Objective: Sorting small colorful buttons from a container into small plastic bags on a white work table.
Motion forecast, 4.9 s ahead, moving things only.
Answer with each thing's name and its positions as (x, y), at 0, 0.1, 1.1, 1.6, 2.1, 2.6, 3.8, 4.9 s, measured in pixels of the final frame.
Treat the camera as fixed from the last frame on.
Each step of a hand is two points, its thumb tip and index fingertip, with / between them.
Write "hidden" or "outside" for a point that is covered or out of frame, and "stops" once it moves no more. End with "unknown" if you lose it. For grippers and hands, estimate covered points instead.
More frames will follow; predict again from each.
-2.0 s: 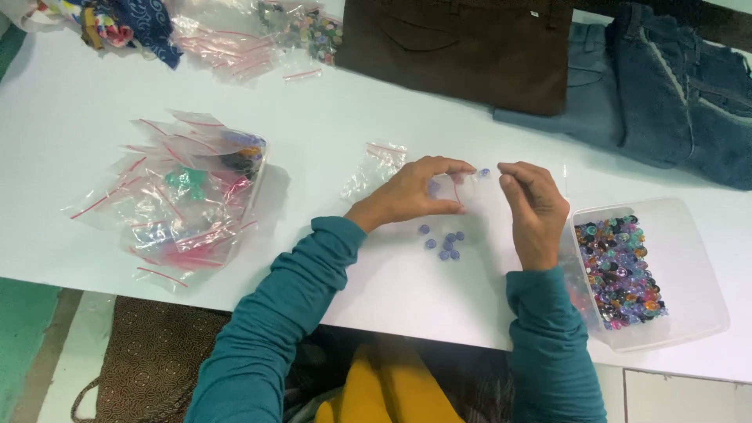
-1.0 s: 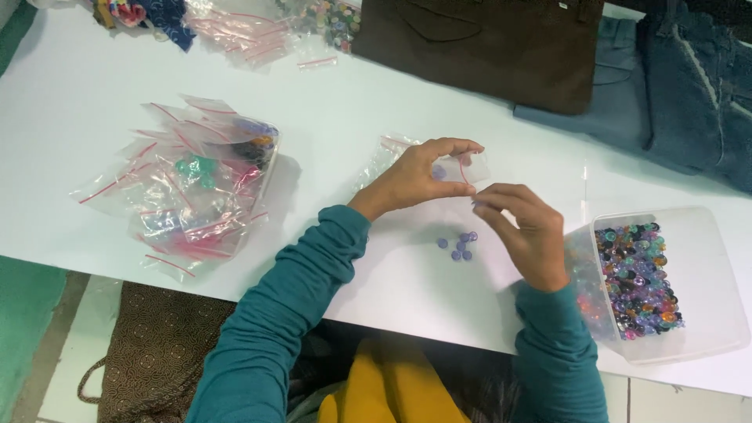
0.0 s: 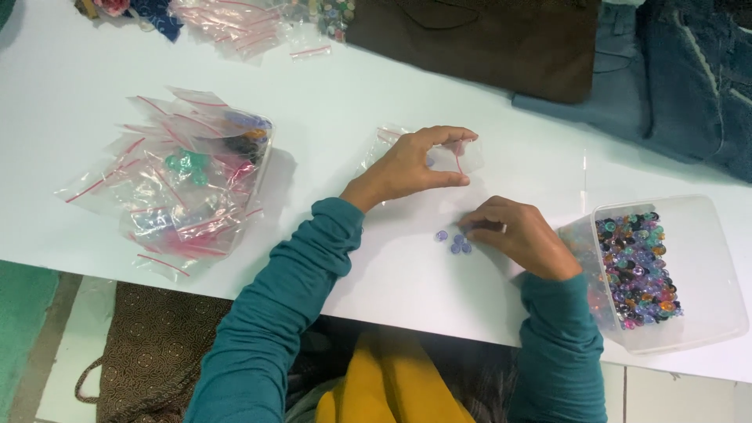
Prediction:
small clear zip bag: (452, 159) (454, 160) (449, 140) (471, 190) (440, 123) (475, 183) (505, 169) (496, 180)
purple button: (442, 235) (442, 235) (442, 235) (442, 235) (447, 248) (519, 200) hidden hidden
left hand: (471, 188)/(472, 137) (471, 192)/(475, 142) (465, 167)/(467, 116) (485, 223)/(499, 173) (456, 146)/(457, 96) (482, 209)/(497, 166) (483, 184)/(482, 171) (485, 208)/(470, 195)
right hand: (471, 234)/(461, 221) (477, 227)/(468, 211) (468, 246)/(457, 234) (500, 202)/(500, 186) (447, 259)/(439, 238) (516, 209)/(521, 194) (510, 170)/(498, 175) (484, 193)/(487, 179)

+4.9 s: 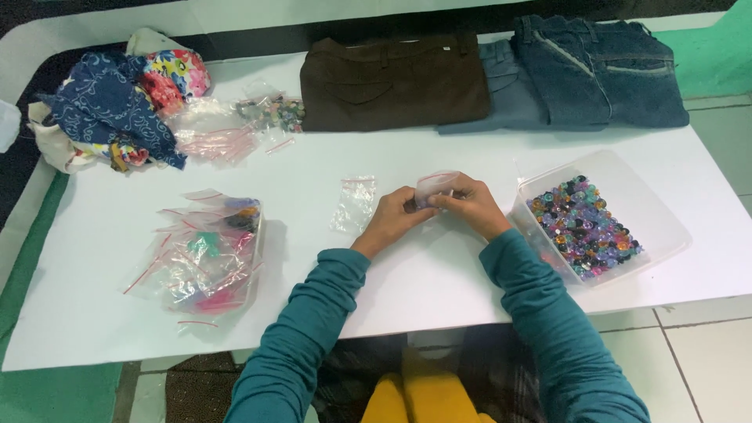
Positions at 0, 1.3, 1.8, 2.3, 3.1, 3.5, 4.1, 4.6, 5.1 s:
small clear zip bag: (436, 189) (430, 185) (429, 186) (428, 189) (428, 199) (427, 207) (423, 214) (420, 208) (444, 175)
left hand: (437, 213)/(424, 208) (423, 193)/(420, 190) (421, 189)/(418, 192) (424, 195)/(418, 198) (426, 193)/(424, 192) (423, 189)/(420, 192) (419, 190)/(417, 192) (411, 185)/(410, 188) (364, 171)/(364, 159)
right hand: (428, 200)/(427, 190) (426, 182)/(426, 187) (424, 188)/(425, 186) (419, 187)/(417, 183) (427, 179)/(425, 180) (432, 180)/(427, 184) (427, 187)/(421, 188) (416, 196)/(413, 199) (444, 169)/(439, 173)

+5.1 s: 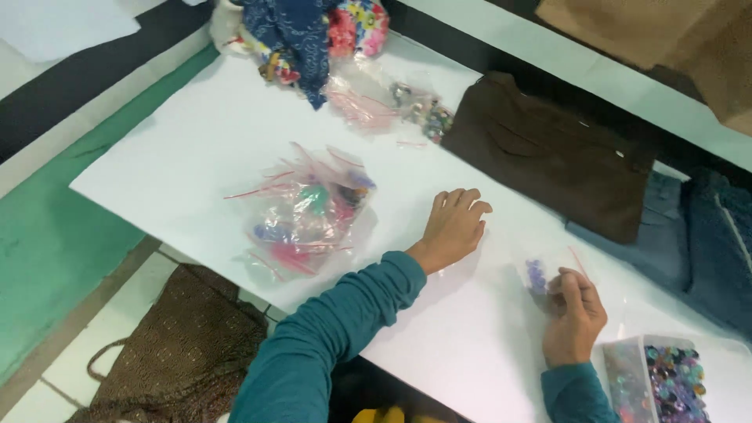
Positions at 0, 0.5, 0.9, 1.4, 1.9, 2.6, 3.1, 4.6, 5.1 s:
small clear zip bag: (550, 273) (432, 171) (316, 188) (333, 187) stops
left hand: (481, 221)/(487, 210) (468, 211)/(463, 209) (478, 218)/(475, 216) (469, 219)/(471, 211) (575, 299)/(586, 298) (660, 368)/(672, 373) (660, 367)/(668, 372) (632, 353)/(634, 351) (668, 370)/(674, 380)
right hand: (569, 276)/(559, 275) (432, 171)/(425, 163) (303, 189)/(307, 180) (466, 226)/(465, 202) outside/(739, 398) (686, 416)/(683, 399) (695, 420)/(685, 404) (620, 408)/(622, 394) outside/(698, 421)

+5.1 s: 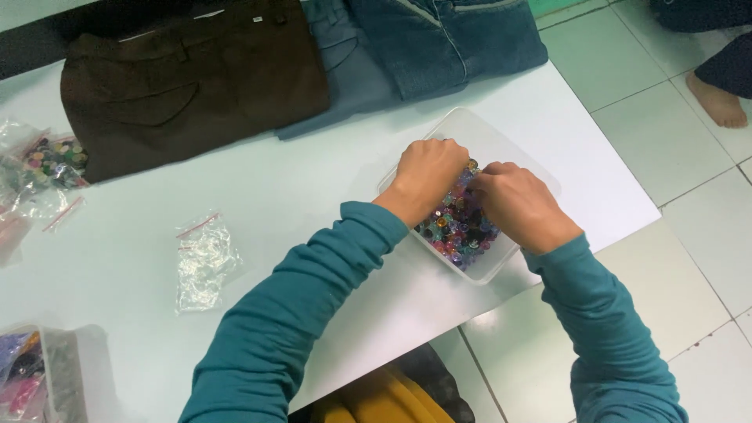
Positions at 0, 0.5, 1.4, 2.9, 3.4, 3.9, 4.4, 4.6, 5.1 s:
black button: hidden hidden (309, 271) hidden hidden (310, 291) stops
black button: hidden hidden hidden hidden hidden (303, 237) (304, 255) stops
black button: hidden hidden hidden hidden hidden (331, 261) (317, 253) stops
left hand: (439, 167)/(444, 172) (436, 169)/(443, 174) (299, 293)/(298, 298) (449, 203)/(452, 205) (445, 189)/(448, 184) (293, 244)/(292, 236) (296, 258)/(295, 245) (318, 245)/(320, 233) (457, 219)/(465, 232)
right hand: (486, 197)/(473, 189) (486, 191)/(474, 186) (342, 284)/(334, 279) (489, 223)/(479, 212) (479, 201)/(478, 189) (327, 270)/(317, 262) (319, 259)/(312, 252) (346, 282)/(339, 278) (484, 228)/(487, 225)

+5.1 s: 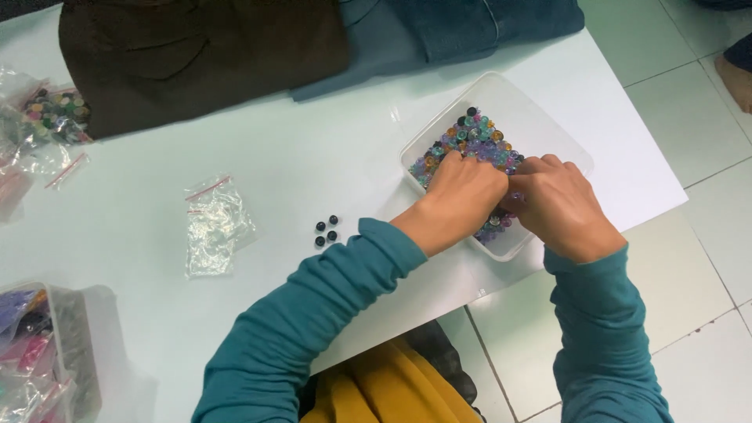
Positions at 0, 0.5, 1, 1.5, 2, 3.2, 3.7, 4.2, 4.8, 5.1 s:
black button: hidden hidden (341, 256) (332, 281) (331, 283) hidden hidden (330, 285) stops
black button: hidden hidden (424, 240) (347, 274) (346, 270) hidden hidden (349, 272) stops
black button: hidden hidden hidden hidden hidden hidden hidden hidden (473, 176) (415, 205)
left hand: (476, 192)/(483, 206) (475, 186)/(480, 203) (337, 268)/(331, 258) (327, 289)/(324, 276) (318, 283)/(315, 273) (476, 208)/(478, 212) (478, 195)/(480, 204) (486, 187)/(487, 193) (439, 180)/(438, 179) (379, 175)/(376, 170)
right hand: (503, 203)/(506, 200) (508, 203)/(509, 202) (426, 255)/(423, 236) (350, 277)/(342, 272) (353, 271)/(344, 263) (505, 215)/(498, 205) (493, 216)/(490, 205) (493, 200)/(491, 202) (479, 185)/(479, 169) (418, 207)/(411, 193)

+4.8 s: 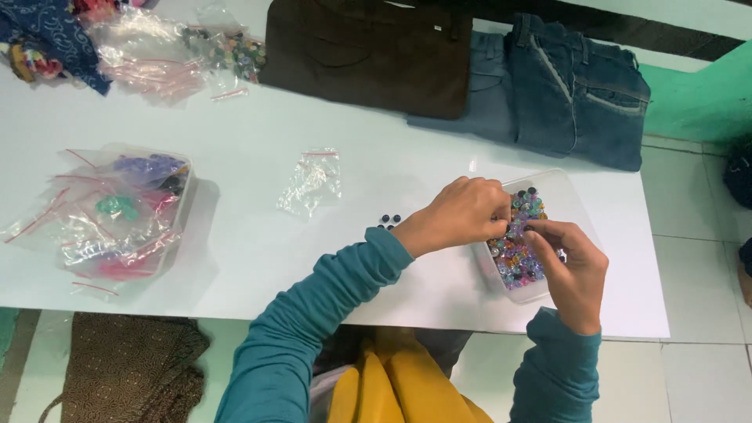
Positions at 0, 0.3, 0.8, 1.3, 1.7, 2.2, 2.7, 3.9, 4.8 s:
black button: (375, 263) (375, 263) (375, 263) (375, 263) (375, 263) (375, 263) (375, 263) (376, 263) (378, 246)
black button: hidden (467, 202) (389, 207) stops
black button: (526, 228) (482, 228) (398, 205) stops
left hand: (501, 220)/(499, 220) (465, 197)/(461, 194) (387, 202)/(380, 205) (377, 210)/(381, 193) (378, 210)/(382, 196) (378, 217)/(381, 198) (378, 238)/(386, 192) (370, 269)/(363, 256) (370, 247)/(356, 250)
right hand: (529, 235)/(533, 224) (485, 229)/(485, 218) (401, 209)/(399, 196) (404, 211)/(402, 197) (407, 212)/(402, 199) (395, 216)/(398, 196) (386, 232)/(397, 192) (396, 269)/(399, 239) (387, 251)/(388, 232)

